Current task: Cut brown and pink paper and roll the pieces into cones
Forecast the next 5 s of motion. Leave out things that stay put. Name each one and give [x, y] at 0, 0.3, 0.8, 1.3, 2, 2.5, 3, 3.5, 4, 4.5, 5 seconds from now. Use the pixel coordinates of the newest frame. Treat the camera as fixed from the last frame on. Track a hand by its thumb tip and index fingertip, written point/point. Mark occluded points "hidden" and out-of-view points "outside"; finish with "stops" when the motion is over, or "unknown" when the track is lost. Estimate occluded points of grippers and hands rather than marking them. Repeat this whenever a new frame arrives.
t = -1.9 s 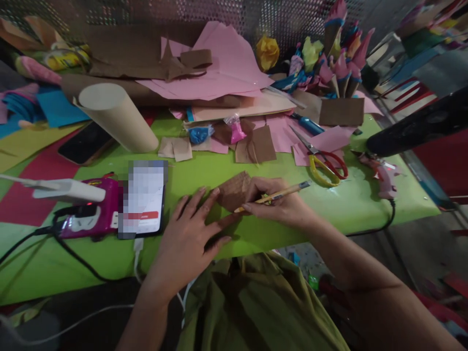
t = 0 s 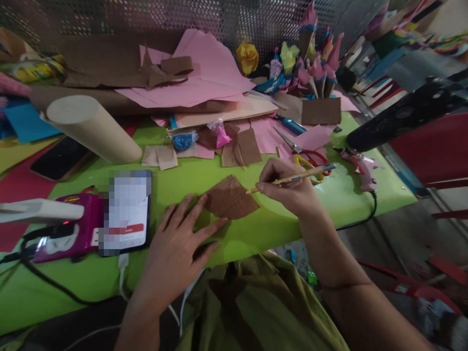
yellow pen: [291, 178] [265, 201] [265, 200] [288, 184] [269, 206] [274, 202] [292, 187] [272, 206] [280, 198] [299, 187] [274, 207]
right hand: [256, 186]/[265, 189] [236, 212]/[244, 213] [239, 209]/[244, 212] [259, 189]/[267, 192] [241, 215]/[247, 216] [249, 207]/[253, 210] [263, 189]/[272, 192] [245, 213]/[250, 216] [254, 204]/[261, 206] [267, 192]/[275, 194] [247, 216]/[254, 218]

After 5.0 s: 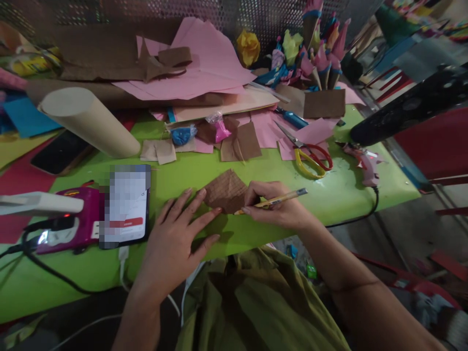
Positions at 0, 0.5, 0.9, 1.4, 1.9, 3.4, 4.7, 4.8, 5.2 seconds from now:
fan-shaped brown paper piece: [226, 191] [226, 191] [226, 191] [226, 191] [226, 191] [226, 191] [237, 123] [241, 132] [245, 122]
yellow pen: [272, 201] [282, 196] [276, 198] [292, 185] [282, 196] [278, 172] [271, 164] stops
left hand: [214, 232]/[219, 210] [213, 232]/[218, 210] [214, 232]/[218, 210] [211, 231]/[219, 208] [212, 231]/[219, 208] [215, 217]/[213, 206] [241, 127]/[231, 121] [241, 130]/[234, 123] [245, 134]/[237, 129]
right hand: [245, 210]/[252, 212] [250, 206]/[258, 207] [249, 206]/[255, 208] [265, 189]/[273, 191] [253, 204]/[260, 206] [276, 172]/[264, 145] [252, 122]/[253, 119] [252, 125]/[250, 120] [253, 128]/[249, 120]

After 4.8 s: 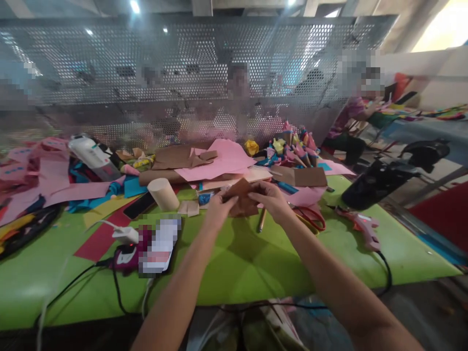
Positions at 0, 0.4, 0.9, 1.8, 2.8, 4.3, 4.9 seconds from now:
left hand: [241, 196]/[238, 191] [241, 199]/[240, 195] [239, 201]/[234, 207] [240, 201]/[246, 200] [241, 206]/[243, 190] [235, 202]/[238, 205] [245, 205]/[246, 194]
right hand: [246, 194]/[248, 191] [247, 196]/[247, 190] [249, 208]/[241, 199] [251, 196]/[261, 201] [252, 190]/[255, 201] [255, 192]/[256, 195] [253, 193]/[253, 197]

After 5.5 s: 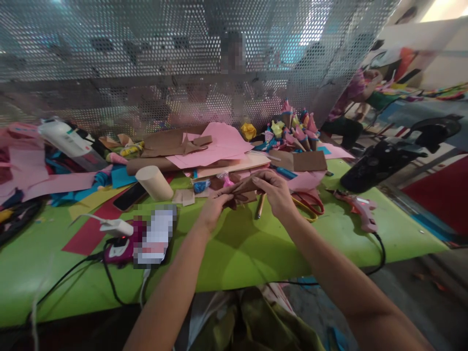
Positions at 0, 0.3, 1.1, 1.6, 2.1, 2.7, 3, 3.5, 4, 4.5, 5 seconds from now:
left hand: [235, 196]/[242, 185] [239, 189]/[243, 198] [244, 194]/[241, 203] [236, 193]/[239, 199] [241, 191]/[240, 199] [244, 194]/[246, 188] [242, 194]/[244, 190] [244, 194]/[245, 193] [239, 191]/[241, 188] [232, 187]/[235, 193] [234, 190]/[234, 196]
right hand: [252, 179]/[254, 184] [250, 181]/[252, 187] [249, 181]/[253, 185] [256, 174]/[257, 179] [249, 180]/[251, 184] [242, 188]/[244, 188] [242, 187]/[243, 185] [241, 187]/[245, 191] [242, 185]/[247, 191] [258, 172]/[260, 177] [255, 173]/[257, 177]

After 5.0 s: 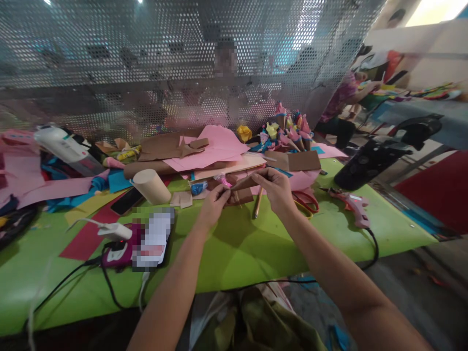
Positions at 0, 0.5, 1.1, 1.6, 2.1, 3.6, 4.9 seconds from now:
fan-shaped brown paper piece: [242, 183] [242, 187] [235, 192] [236, 191] [238, 202] [233, 183] [232, 188]
left hand: [231, 191]/[231, 197] [233, 189]/[233, 198] [239, 196]/[242, 190] [239, 194]/[242, 190] [234, 196]/[240, 189] [229, 189]/[227, 191] [230, 187]/[224, 188]
right hand: [251, 175]/[253, 178] [247, 179]/[250, 182] [234, 192]/[236, 192] [236, 190]/[240, 194] [237, 200]/[240, 201] [241, 184]/[244, 184] [240, 190]/[236, 187]

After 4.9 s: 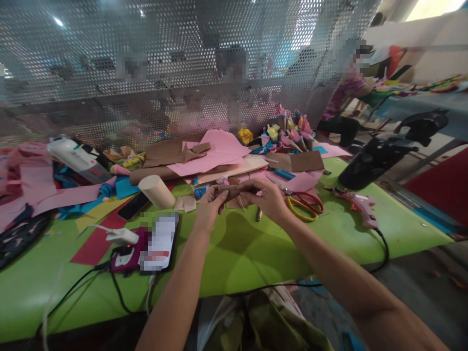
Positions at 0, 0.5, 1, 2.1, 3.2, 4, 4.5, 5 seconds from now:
left hand: [232, 190]/[226, 191] [219, 185]/[219, 192] [229, 189]/[226, 194] [232, 192]/[227, 196] [229, 191]/[220, 197] [230, 191]/[222, 196] [231, 191]/[228, 188] [235, 194]/[232, 190]
right hand: [242, 193]/[238, 190] [242, 193]/[240, 189] [243, 189]/[245, 188] [243, 188]/[246, 183] [246, 183]/[244, 185] [243, 187]/[244, 185] stops

